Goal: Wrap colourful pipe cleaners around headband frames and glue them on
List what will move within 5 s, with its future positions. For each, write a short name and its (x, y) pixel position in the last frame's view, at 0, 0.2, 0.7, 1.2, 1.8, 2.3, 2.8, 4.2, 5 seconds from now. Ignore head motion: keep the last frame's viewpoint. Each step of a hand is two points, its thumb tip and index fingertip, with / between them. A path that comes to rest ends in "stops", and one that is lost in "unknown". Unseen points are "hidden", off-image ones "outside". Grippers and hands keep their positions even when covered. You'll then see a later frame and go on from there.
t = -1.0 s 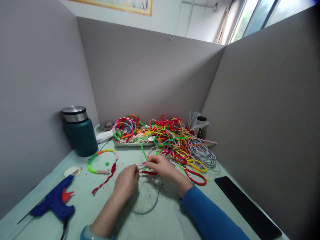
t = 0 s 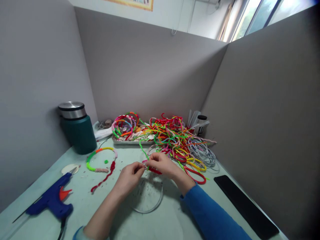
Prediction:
white headband frame with red-wrapped end: (147, 190) (147, 190) (148, 189) (148, 188) (148, 185) (149, 183) (149, 182) (141, 174) (142, 183)
green and pink pipe cleaner: (144, 151) (144, 152) (145, 149) (145, 148) (147, 154) (149, 155) (150, 155) (147, 162) (152, 160)
left hand: (146, 168)/(147, 170) (147, 171)/(146, 169) (146, 169)/(147, 171) (146, 168)/(149, 170) (146, 167)/(148, 169) (145, 164)/(146, 166) (145, 165)/(145, 166) (136, 157)/(134, 157) (142, 162)/(141, 163)
right hand: (147, 163)/(151, 165) (147, 163)/(150, 165) (147, 160)/(151, 163) (147, 160)/(150, 163) (147, 160)/(146, 159) (150, 161)/(148, 167) (147, 161)/(149, 165) (148, 161)/(147, 161) (154, 161)/(153, 161)

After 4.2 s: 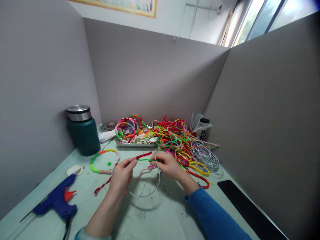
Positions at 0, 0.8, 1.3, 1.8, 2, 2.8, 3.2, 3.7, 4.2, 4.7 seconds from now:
white headband frame with red-wrapped end: (143, 176) (145, 185) (150, 194) (150, 195) (149, 193) (146, 191) (147, 191) (146, 192) (149, 193) (150, 191)
green and pink pipe cleaner: (150, 164) (155, 163) (154, 160) (153, 161) (153, 155) (152, 153) (153, 152) (153, 153) (158, 156) (157, 157)
left hand: (139, 159)/(137, 159) (145, 165)/(143, 166) (150, 172)/(152, 175) (152, 172)/(151, 179) (149, 169)/(149, 176) (147, 167)/(148, 173) (147, 167)/(148, 173) (148, 166)/(147, 175) (150, 168)/(151, 174) (151, 168)/(150, 173)
right hand: (150, 163)/(150, 164) (156, 164)/(155, 164) (151, 160)/(149, 162) (151, 160)/(149, 157) (155, 156)/(152, 149) (149, 167)/(147, 169) (148, 170)/(147, 171) (150, 170)/(148, 171) (148, 162)/(151, 165) (149, 162)/(152, 165)

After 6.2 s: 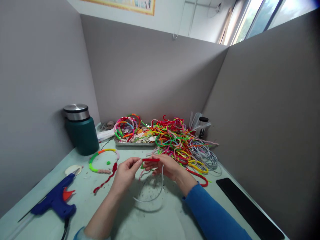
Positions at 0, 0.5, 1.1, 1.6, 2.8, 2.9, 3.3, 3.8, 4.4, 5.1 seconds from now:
white headband frame with red-wrapped end: (147, 181) (145, 178) (145, 179) hidden (149, 188) (150, 189) (150, 189) (149, 189) (149, 190) (151, 183)
green and pink pipe cleaner: (146, 169) (145, 172) (151, 164) (149, 174) (150, 159) (151, 158) (153, 156) (153, 155) (153, 156) (152, 161)
right hand: (152, 156)/(146, 161) (147, 177)/(146, 177) (159, 161)/(154, 163) (155, 175)/(153, 178) (152, 159)/(150, 163) (154, 156)/(152, 159) (153, 158)/(151, 154) (151, 171)/(150, 171) (155, 150)/(155, 156) (151, 163)/(155, 170)

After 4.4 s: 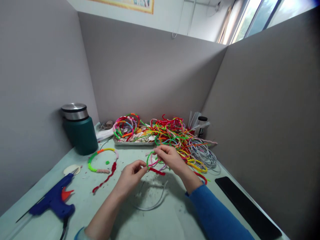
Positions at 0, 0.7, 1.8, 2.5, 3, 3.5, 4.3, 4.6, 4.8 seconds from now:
white headband frame with red-wrapped end: (149, 189) (151, 182) (142, 174) (144, 178) (151, 182) (150, 181) (146, 179) (144, 178) (143, 177)
green and pink pipe cleaner: (153, 155) (152, 160) (139, 170) (145, 164) (150, 162) (149, 165) (138, 166) (140, 163) (142, 162)
left hand: (148, 167)/(147, 170) (149, 166)/(147, 169) (139, 157)/(138, 161) (143, 163)/(144, 164) (148, 168)/(148, 171) (145, 163)/(146, 165) unknown
right hand: (155, 149)/(154, 155) (151, 162)/(155, 169) (139, 183)/(142, 176) (144, 163)/(146, 170) (150, 158)/(152, 162) (150, 158)/(150, 165) (140, 174)/(141, 173) (141, 166)/(140, 169) (144, 162)/(142, 165)

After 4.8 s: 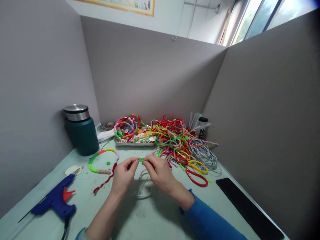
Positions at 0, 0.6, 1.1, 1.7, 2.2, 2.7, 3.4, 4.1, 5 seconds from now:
white headband frame with red-wrapped end: (144, 178) (150, 180) (150, 180) (143, 175) (144, 174) (146, 178) (149, 179) (147, 177) (147, 176)
green and pink pipe cleaner: (142, 163) (151, 164) (150, 166) (141, 165) (142, 163) (146, 163) (150, 163) (152, 160) (140, 168)
left hand: (140, 160)/(141, 160) (148, 168)/(149, 169) (148, 166)/(149, 167) (140, 158)/(139, 162) (140, 159)/(140, 160) (142, 161)/(144, 161) (147, 167)/(148, 168) (141, 160)/(140, 162) unknown
right hand: (145, 162)/(142, 166) (151, 159)/(150, 161) (150, 161)/(151, 165) (142, 176)/(139, 167) (143, 166)/(146, 173) (148, 157)/(146, 163) (151, 157)/(150, 159) (159, 148)/(155, 152) (142, 177)/(144, 181)

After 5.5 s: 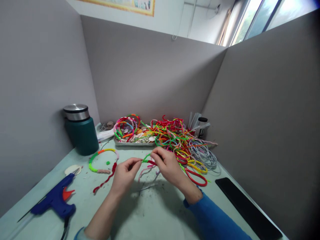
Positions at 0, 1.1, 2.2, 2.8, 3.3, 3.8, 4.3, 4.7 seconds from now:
white headband frame with red-wrapped end: (147, 175) (143, 175) hidden (149, 179) (151, 181) (148, 177) (144, 175) (143, 176)
green and pink pipe cleaner: (148, 159) (151, 160) (141, 162) (150, 157) (153, 165) (150, 167) (142, 167) (141, 164)
left hand: (142, 162)/(143, 162) (137, 157)/(136, 156) unknown
right hand: (154, 154)/(152, 159) (159, 148)/(156, 152) (145, 165)/(145, 169) (156, 152)/(153, 155) (151, 160)/(152, 164) (155, 152)/(154, 156) (143, 176)/(142, 170) (144, 170)/(146, 173)

